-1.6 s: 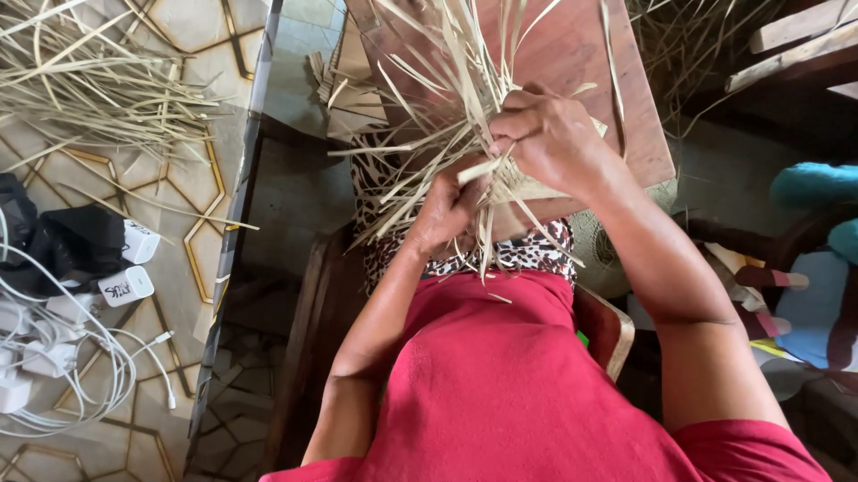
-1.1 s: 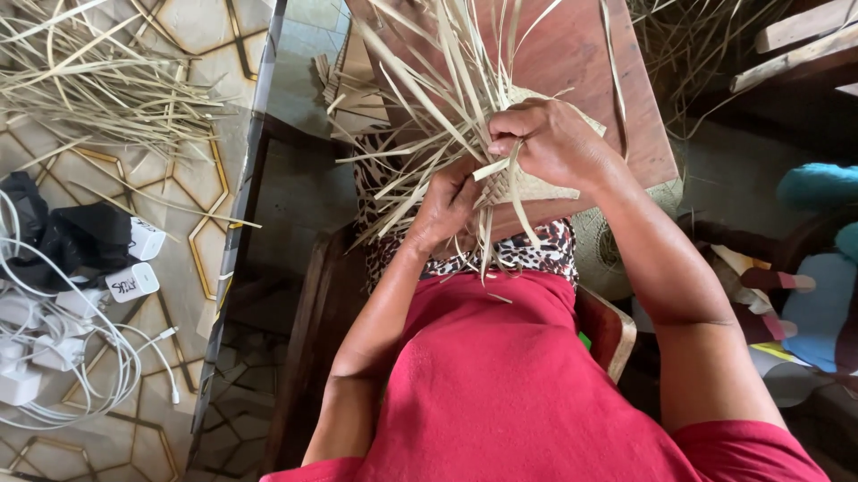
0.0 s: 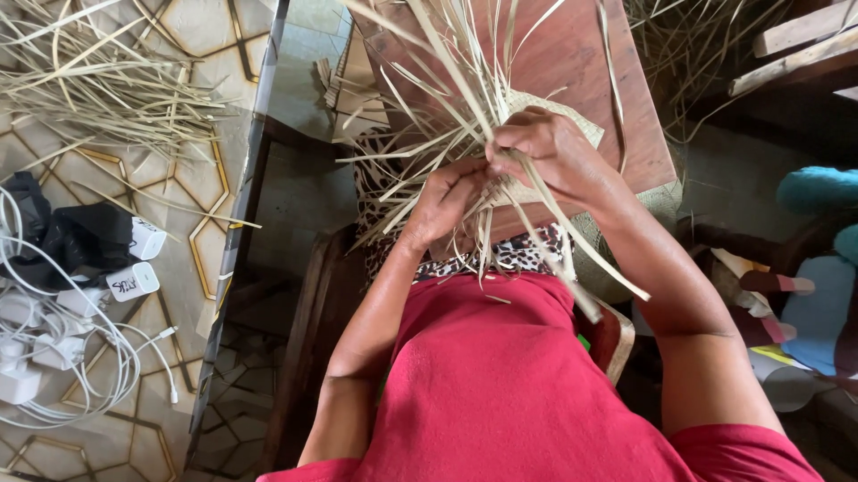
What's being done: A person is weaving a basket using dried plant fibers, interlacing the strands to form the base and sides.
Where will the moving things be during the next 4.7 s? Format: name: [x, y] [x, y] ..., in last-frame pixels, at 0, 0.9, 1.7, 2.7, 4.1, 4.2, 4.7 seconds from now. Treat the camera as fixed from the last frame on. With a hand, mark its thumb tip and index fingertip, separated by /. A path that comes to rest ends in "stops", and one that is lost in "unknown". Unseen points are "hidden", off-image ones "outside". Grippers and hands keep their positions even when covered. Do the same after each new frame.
partly woven straw basket: [512, 150] [505, 144] [503, 143] [499, 147] [499, 118] [497, 112] [513, 110]
left hand: [476, 180]/[492, 181] [483, 168]/[484, 183] [483, 171]/[485, 191] [481, 181]/[488, 180] [492, 148]/[486, 146] [502, 147]/[492, 140] [508, 138]/[499, 121]
right hand: [477, 163]/[498, 167] [501, 195]/[490, 194] [502, 177]/[493, 172] [495, 168]/[494, 153] [510, 147]/[511, 131] [509, 147]/[495, 115] [507, 138]/[510, 141]

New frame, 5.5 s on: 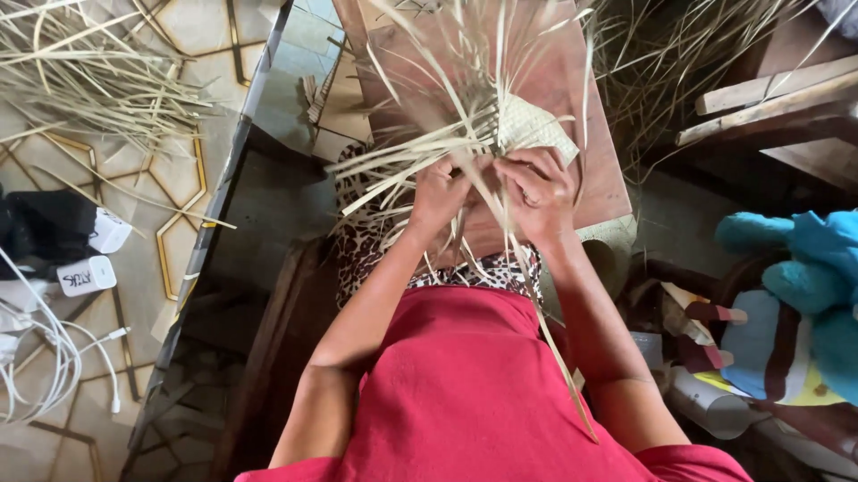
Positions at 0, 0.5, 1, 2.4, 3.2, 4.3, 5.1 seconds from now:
partly woven straw basket: [512, 137] [509, 153] [500, 157] [494, 139] [487, 156] [480, 171] [485, 146]
left hand: [488, 165]/[485, 169] [463, 166]/[469, 172] [459, 181]/[454, 185] [464, 178]/[467, 170] [457, 175]/[463, 170] stops
right hand: [507, 161]/[495, 164] [456, 214]/[449, 219] [431, 233]/[426, 226] [458, 171]/[461, 165] [534, 110]/[529, 109] [462, 158]/[476, 156] [461, 174]/[480, 180]

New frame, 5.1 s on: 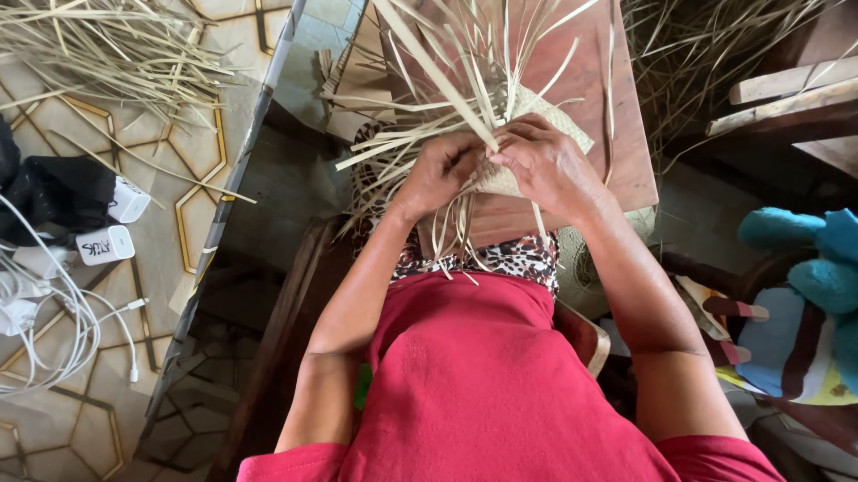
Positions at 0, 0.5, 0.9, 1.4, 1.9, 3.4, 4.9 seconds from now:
partly woven straw basket: [512, 127] [504, 151] [503, 156] [506, 161] [505, 162] [504, 167] [516, 161]
left hand: [475, 159]/[485, 157] [472, 163]/[486, 155] [469, 166]/[481, 169] [473, 172]/[486, 169] [471, 167]/[478, 169] [473, 175]/[482, 167] [483, 178]/[485, 193]
right hand: [486, 155]/[505, 162] [488, 139]/[503, 146] [502, 122]/[502, 131] [493, 126]/[489, 130] [491, 134]/[492, 131] [490, 131]/[489, 137] [529, 175]/[541, 158]

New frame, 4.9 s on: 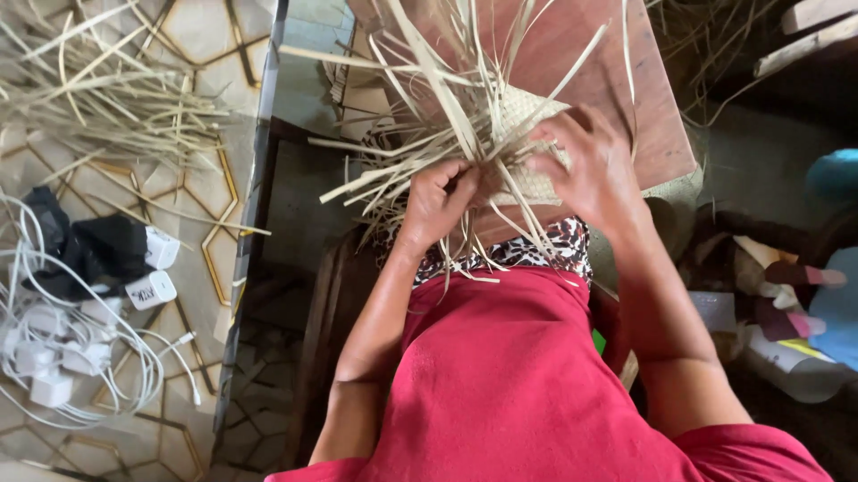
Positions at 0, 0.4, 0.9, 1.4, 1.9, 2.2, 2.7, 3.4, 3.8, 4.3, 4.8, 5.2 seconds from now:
partly woven straw basket: [509, 145] [538, 141] [521, 160] [524, 163] [526, 164] [528, 154] [529, 145] [520, 137] [510, 161] [511, 165] [505, 168] [495, 131]
left hand: [477, 169]/[482, 183] [494, 187]/[498, 190] [489, 181]/[482, 206] [491, 184]/[493, 203] [488, 180]/[490, 197] [489, 181]/[493, 197] [488, 176]/[492, 195] [489, 174]/[489, 194] [478, 180]/[472, 201] [493, 185]/[486, 205] [483, 187]/[478, 209] [479, 149]/[487, 134]
right hand: [526, 158]/[535, 138] [520, 177]/[508, 182] [490, 164]/[507, 163] [487, 154]/[503, 165] [491, 170]/[516, 169] [500, 173]/[507, 164] [499, 193]/[492, 188] [497, 172]/[502, 162] [493, 139]/[508, 139] [498, 154]/[496, 144] [496, 162]/[489, 151] [487, 128]/[487, 125]

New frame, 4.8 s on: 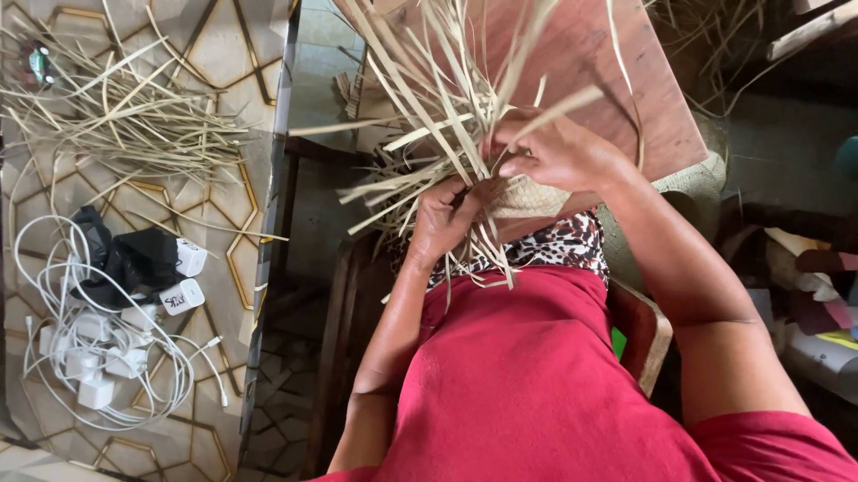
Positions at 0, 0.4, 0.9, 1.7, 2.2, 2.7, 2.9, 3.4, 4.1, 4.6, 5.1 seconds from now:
partly woven straw basket: [507, 169] [493, 133] [495, 115] [509, 129] [492, 118] [513, 122] [513, 136] [500, 148] [499, 145] [499, 133] [498, 128]
left hand: [486, 189]/[482, 211] [480, 152]/[486, 137] [474, 139]/[466, 166] [487, 125]/[490, 120] [479, 116]/[480, 146] [482, 142]/[485, 140] [463, 178]/[478, 139] [463, 167]/[461, 175] [452, 167]/[466, 175] [460, 168]/[463, 183] [460, 178]/[468, 186]
right hand: [497, 163]/[490, 154] [484, 131]/[484, 128] [487, 168]/[481, 160] [494, 95]/[490, 96] [483, 108]/[498, 108] [433, 212]/[432, 214] [435, 224]/[428, 233] [430, 241]/[424, 243] [466, 203]/[487, 200] [486, 193]/[508, 189] [486, 168]/[495, 168]

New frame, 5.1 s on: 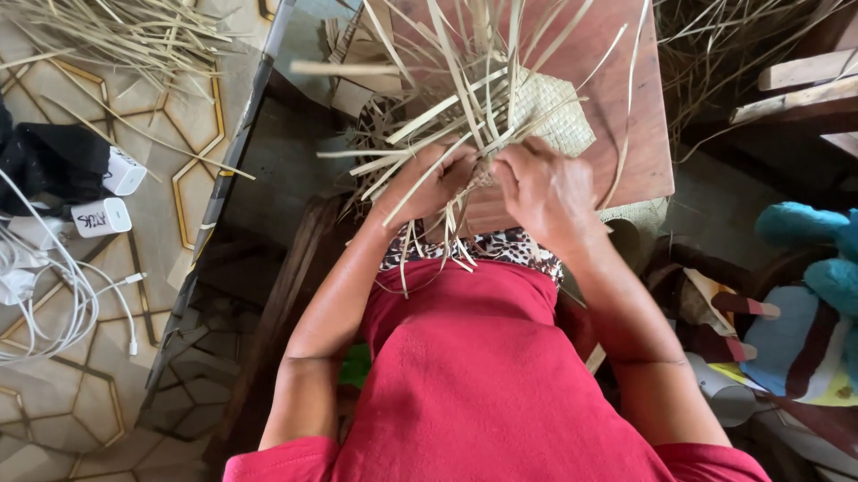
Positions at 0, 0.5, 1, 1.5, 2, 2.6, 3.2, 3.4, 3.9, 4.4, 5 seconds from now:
partly woven straw basket: [520, 126] [509, 130] [500, 135] [492, 137] [495, 135] [496, 142] [494, 143] [497, 149] [497, 153] [498, 154] [497, 163]
left hand: [469, 166]/[474, 176] [473, 169]/[476, 159] [464, 146]/[474, 139] [463, 143]/[461, 154] [461, 139]/[457, 149] [459, 150]/[465, 147] [456, 154]/[465, 152] [460, 157]/[467, 153] [459, 155]/[464, 163] [464, 148]/[466, 159] [467, 160]/[466, 169]
right hand: [497, 163]/[504, 166] [511, 129]/[522, 132] [532, 145]/[527, 106] [471, 112]/[488, 113] [482, 107]/[476, 112] [490, 110]/[474, 119] [524, 117]/[484, 122] [473, 146]/[505, 134] [483, 153]/[489, 152] [497, 126]/[485, 142] [490, 140]/[505, 140]

